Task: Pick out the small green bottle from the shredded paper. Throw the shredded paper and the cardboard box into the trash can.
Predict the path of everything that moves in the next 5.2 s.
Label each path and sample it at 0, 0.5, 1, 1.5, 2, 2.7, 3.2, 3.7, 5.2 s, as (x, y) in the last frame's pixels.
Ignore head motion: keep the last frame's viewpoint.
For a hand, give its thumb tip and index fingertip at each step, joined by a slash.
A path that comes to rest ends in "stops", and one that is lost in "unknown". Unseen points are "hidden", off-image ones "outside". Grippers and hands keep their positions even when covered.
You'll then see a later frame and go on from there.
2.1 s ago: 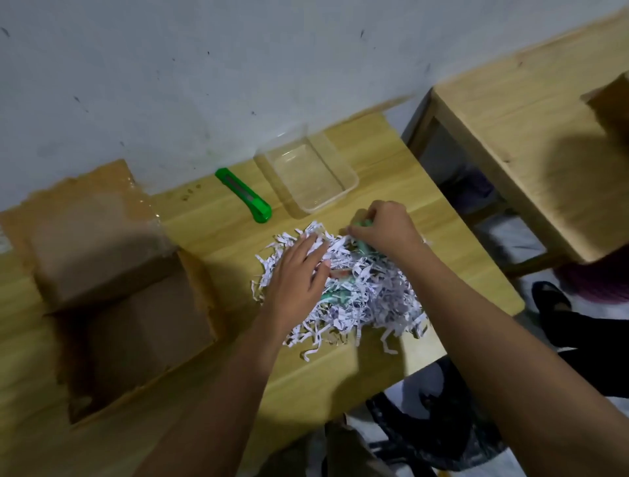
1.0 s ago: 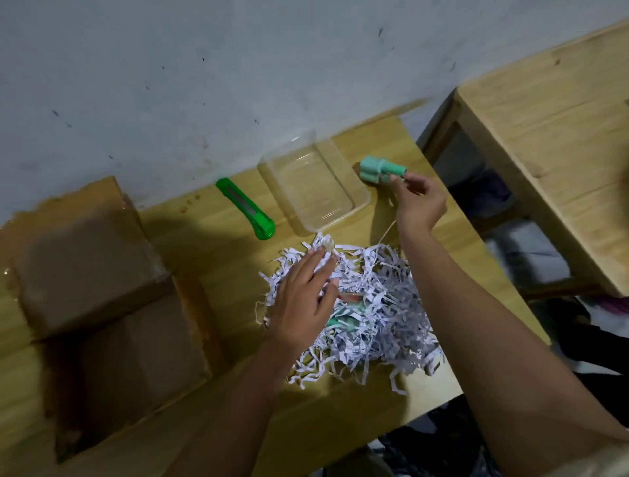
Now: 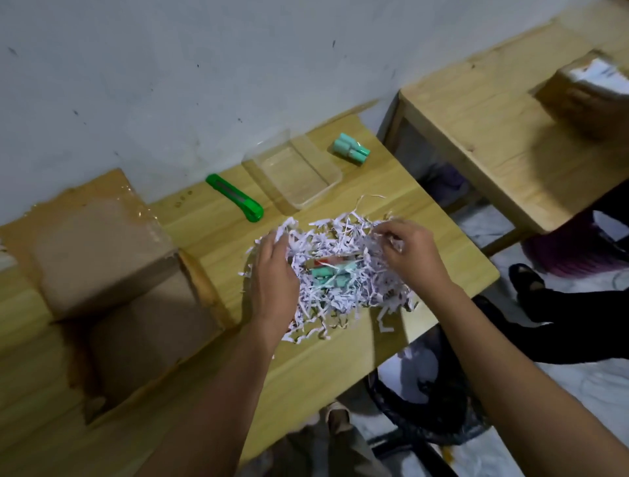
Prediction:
bundle of small mint-green bottles with a brown tube: (331, 273) (331, 273) (326, 274) (352, 233) (364, 243) (370, 233) (365, 171) (342, 169) (343, 171)
pile of white shredded paper: (332, 275) (330, 272) (330, 269) (330, 269) (330, 269) (330, 269) (330, 269) (330, 269) (369, 264)
left hand: (279, 261)/(284, 231) (332, 293)/(288, 246) (328, 296)/(288, 245) (332, 295)/(291, 245) (333, 296)/(292, 246) (331, 293)/(294, 245) (322, 268)/(301, 236) (313, 256)/(290, 232) (357, 252)/(357, 236)
right hand: (382, 238)/(373, 230) (373, 276)/(372, 249) (321, 288)/(315, 249) (336, 242)/(355, 209) (362, 255)/(378, 229) (372, 252)/(384, 221) (363, 180)/(379, 159) (351, 176)/(363, 156) (383, 249)/(389, 232)

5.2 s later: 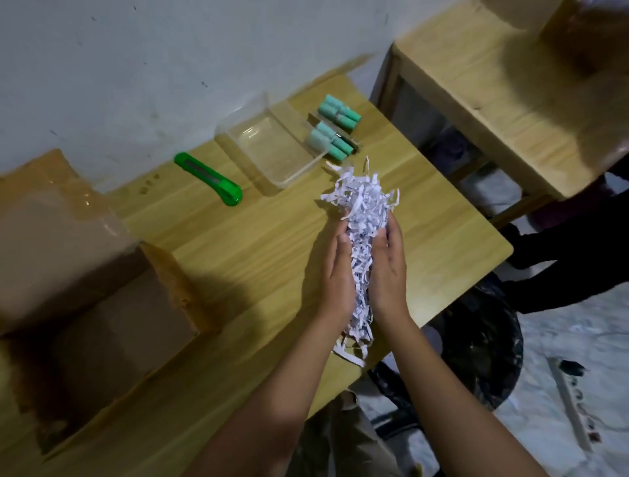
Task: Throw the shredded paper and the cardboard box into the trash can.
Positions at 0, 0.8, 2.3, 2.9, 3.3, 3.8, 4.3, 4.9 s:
pile of white shredded paper: (362, 246) (457, 337) (399, 340) stops
open brown cardboard box: (84, 310) (84, 310) (84, 310) (84, 310) (84, 310) (84, 310) (84, 310) (162, 227)
left hand: (346, 234)/(345, 215) (498, 325)/(499, 309) (392, 256)/(392, 231) (344, 248)/(326, 217) (342, 251)/(323, 222) (334, 251)/(317, 223) outside (56, 295)/(50, 261)
right hand: (377, 228)/(383, 208) (506, 332)/(516, 318) (523, 309)/(520, 298) (447, 241)/(447, 214) (507, 330)/(521, 289) (489, 295)/(488, 290) (199, 243)/(202, 236) (234, 222)/(244, 213)

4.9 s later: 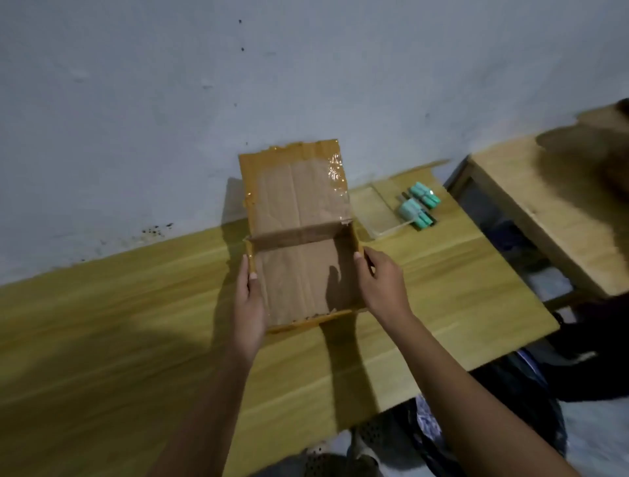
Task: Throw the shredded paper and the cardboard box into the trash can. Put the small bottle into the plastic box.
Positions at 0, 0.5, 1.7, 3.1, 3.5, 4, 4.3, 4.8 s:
bundle of small mint-green bottles: (425, 195) (425, 195) (425, 195) (425, 195) (425, 195) (403, 186) (402, 185) (429, 196)
bundle of small mint-green bottles with a brown tube: (416, 212) (416, 212) (416, 212) (416, 212) (416, 212) (401, 203) (400, 202) (424, 210)
open brown cardboard box: (300, 246) (609, 338) (464, 394) hidden hidden hidden hidden hidden
left hand: (259, 269)/(251, 250) (564, 322)/(559, 297) (445, 373)/(440, 363) (354, 198)/(345, 193) (357, 205)/(339, 201) (353, 207)/(338, 193) (352, 207)/(338, 193) (363, 213)/(348, 195)
right hand: (364, 250)/(363, 247) outside (513, 447)/(500, 449) (461, 198)/(455, 211) (401, 223)/(423, 183) (393, 206)/(414, 177) (392, 205)/(411, 176) (414, 215)/(438, 188)

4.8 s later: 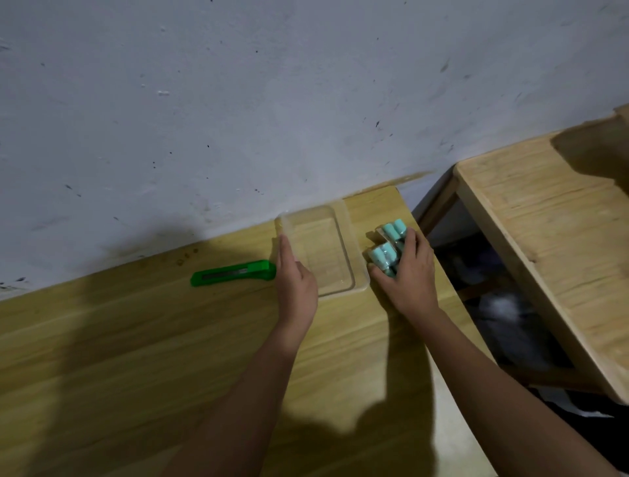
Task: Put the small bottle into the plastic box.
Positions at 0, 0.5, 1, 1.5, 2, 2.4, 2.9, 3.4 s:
bundle of small mint-green bottles: (396, 233) (394, 231) (392, 205) (313, 233) (320, 235) stops
bundle of small mint-green bottles with a brown tube: (384, 258) (382, 256) (379, 235) (311, 260) (310, 266) stops
clear plastic box: (323, 249) (317, 251) (318, 250) (306, 247) (312, 247) (313, 247) (316, 245) (311, 248)
green utility knife: (234, 273) (234, 273) (234, 273) (234, 273) (234, 273) (234, 273) (244, 269) (256, 257)
left hand: (296, 261)/(278, 233) (291, 263)/(271, 237) (291, 262)/(273, 238) (288, 262)/(276, 240) (285, 254)/(277, 233) (272, 252)/(264, 232) (234, 283)/(235, 268) (264, 257)/(245, 244)
right hand: (371, 262)/(409, 224) (368, 262)/(407, 224) (362, 240)/(406, 197) (307, 275)/(320, 217) (338, 246)/(331, 221) (353, 241)/(350, 225) (347, 236)/(350, 224) (344, 243)/(347, 229)

